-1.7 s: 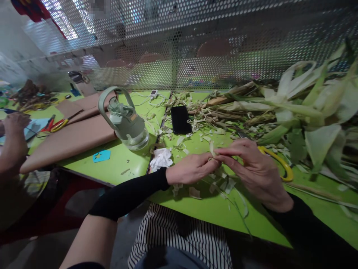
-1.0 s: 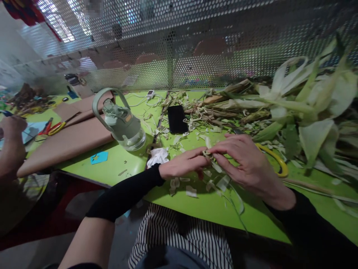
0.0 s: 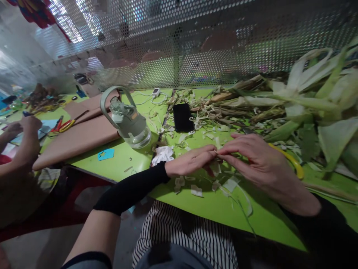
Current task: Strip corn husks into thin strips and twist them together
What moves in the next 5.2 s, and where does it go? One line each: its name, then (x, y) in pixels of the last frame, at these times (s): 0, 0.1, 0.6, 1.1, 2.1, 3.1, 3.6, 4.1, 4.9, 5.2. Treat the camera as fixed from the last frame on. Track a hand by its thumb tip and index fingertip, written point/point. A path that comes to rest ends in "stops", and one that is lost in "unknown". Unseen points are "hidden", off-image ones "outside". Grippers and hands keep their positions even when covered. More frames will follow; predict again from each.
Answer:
small bundle of corn husk strips: (216, 154) (216, 153) (219, 150) (221, 152) (223, 156) (222, 156) (216, 144) (214, 144) (219, 149) (219, 152)
left hand: (219, 150)/(213, 162) (217, 149)/(211, 160) (221, 151)/(218, 159) (226, 152)/(224, 161) (227, 159)/(219, 157) (228, 158)/(220, 163) (224, 148)/(215, 155) (218, 143)/(212, 154) (221, 154)/(221, 143) (229, 157)/(220, 153)
right hand: (222, 153)/(218, 153) (223, 152)/(216, 152) (225, 149)/(221, 145) (222, 150)/(222, 154) (218, 142)/(226, 157) (228, 139)/(230, 144) (222, 144)/(221, 146) (217, 145)/(217, 148) (217, 143)/(224, 149) (215, 144)/(225, 150)

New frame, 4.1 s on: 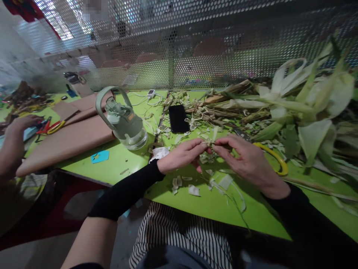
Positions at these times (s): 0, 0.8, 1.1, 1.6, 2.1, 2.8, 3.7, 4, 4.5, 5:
small bundle of corn husk strips: (210, 144) (214, 149) (214, 151) (219, 150) (212, 142) (208, 139) (212, 143) (210, 143) (205, 143) (207, 146)
left hand: (213, 144)/(208, 153) (216, 154)/(216, 143) (224, 156)/(215, 153) (222, 149)/(217, 156) (218, 145)/(213, 137) (212, 137)/(203, 138) (211, 145)/(215, 140) (206, 146)/(211, 145) (212, 139)/(212, 147) (221, 148)/(206, 159)
right hand: (213, 145)/(212, 148) (212, 143)/(219, 149) (211, 145)/(219, 150) (219, 137)/(223, 139) (207, 148)/(211, 150) (211, 155)/(221, 167) (208, 149)/(221, 162) (207, 154)/(220, 168) (214, 147)/(216, 155) (214, 149)/(211, 156)

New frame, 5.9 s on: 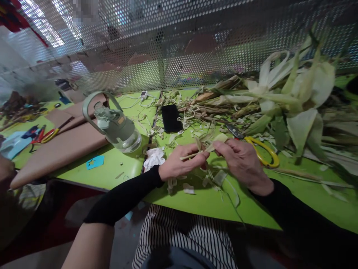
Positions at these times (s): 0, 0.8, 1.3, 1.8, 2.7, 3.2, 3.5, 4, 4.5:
small bundle of corn husk strips: (207, 151) (210, 160) (204, 151) (202, 147) (204, 146) (202, 144) stops
left hand: (208, 152)/(203, 165) (213, 161)/(208, 172) (202, 141)/(208, 155) (208, 150)/(204, 145) (203, 152)/(203, 149) (202, 146)/(200, 139) (196, 146)/(195, 141) (194, 133)/(196, 131) (199, 145)/(196, 149)
right hand: (210, 140)/(224, 157) (211, 141)/(211, 147) (213, 136)/(209, 135) (209, 146)/(202, 147) (206, 149)/(219, 163) (201, 143)/(204, 155) (205, 145)/(201, 148) (204, 146)/(199, 147) (202, 144)/(203, 150)

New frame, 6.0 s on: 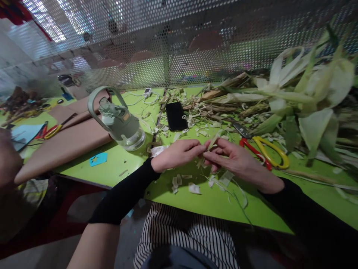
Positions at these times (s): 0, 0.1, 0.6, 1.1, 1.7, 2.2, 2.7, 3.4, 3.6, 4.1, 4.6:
small bundle of corn husk strips: (209, 150) (208, 151) (212, 157) (208, 154) (205, 145) (212, 148) (211, 149) (219, 157) (221, 162) (217, 161) (220, 164)
left hand: (208, 146)/(195, 155) (208, 146)/(195, 155) (215, 141)/(196, 151) (209, 152)/(207, 161) (204, 141)/(203, 152) (211, 149)/(205, 159) (214, 151)/(209, 144) (218, 161)/(218, 164) (223, 165)/(219, 168) (221, 165)/(219, 166) (221, 165)/(214, 169)
right hand: (200, 155)/(202, 152) (201, 155)/(204, 153) (206, 155)/(211, 152) (205, 144)/(212, 151) (205, 148)/(205, 150) (211, 145)/(226, 161) (209, 148)/(227, 160) (221, 140)/(234, 156) (219, 141)/(232, 156) (222, 141)/(222, 157) (217, 146)/(229, 164)

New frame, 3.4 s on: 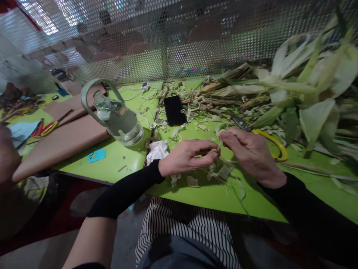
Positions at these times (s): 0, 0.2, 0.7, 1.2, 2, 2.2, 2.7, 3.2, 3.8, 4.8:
small bundle of corn husk strips: (218, 150) (221, 155) (216, 154) (220, 157) (208, 133) (207, 132) (207, 136) (207, 133) (207, 137) (212, 145)
left hand: (218, 154)/(217, 157) (222, 158)/(219, 161) (220, 158)/(218, 159) (221, 158)/(213, 163) (204, 135)/(208, 127) (202, 134)/(209, 123) (206, 135)/(208, 131) (209, 135)/(210, 130) (214, 138)/(213, 134) (225, 150)/(212, 154)
right hand: (221, 133)/(233, 149) (219, 133)/(231, 149) (222, 133)/(222, 150) (216, 139)/(229, 157) (216, 137)/(216, 143) (209, 140)/(212, 142) (209, 141)/(207, 142) (206, 144)/(204, 142) (203, 152)/(213, 163) unknown

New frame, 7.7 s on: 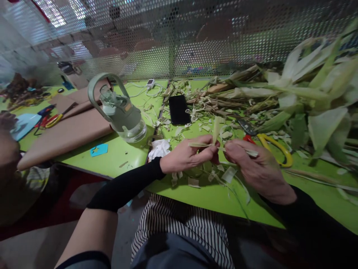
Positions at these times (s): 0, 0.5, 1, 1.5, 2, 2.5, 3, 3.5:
small bundle of corn husk strips: (214, 145) (216, 146) (219, 153) (217, 160) (222, 157) (217, 143) (211, 140) (210, 145)
left hand: (219, 147)/(216, 154) (219, 151)/(226, 157) (226, 159)/(215, 168) (224, 167)/(221, 170) (225, 162)/(226, 169) (214, 148)/(218, 142) (214, 139)/(208, 149) (217, 136)/(206, 153)
right hand: (224, 142)/(235, 161) (223, 135)/(230, 136) (233, 136)/(226, 141) (228, 144)/(229, 160) (242, 128)/(237, 132) (211, 153)/(216, 157) (211, 150)/(211, 153) (212, 152)/(214, 158)

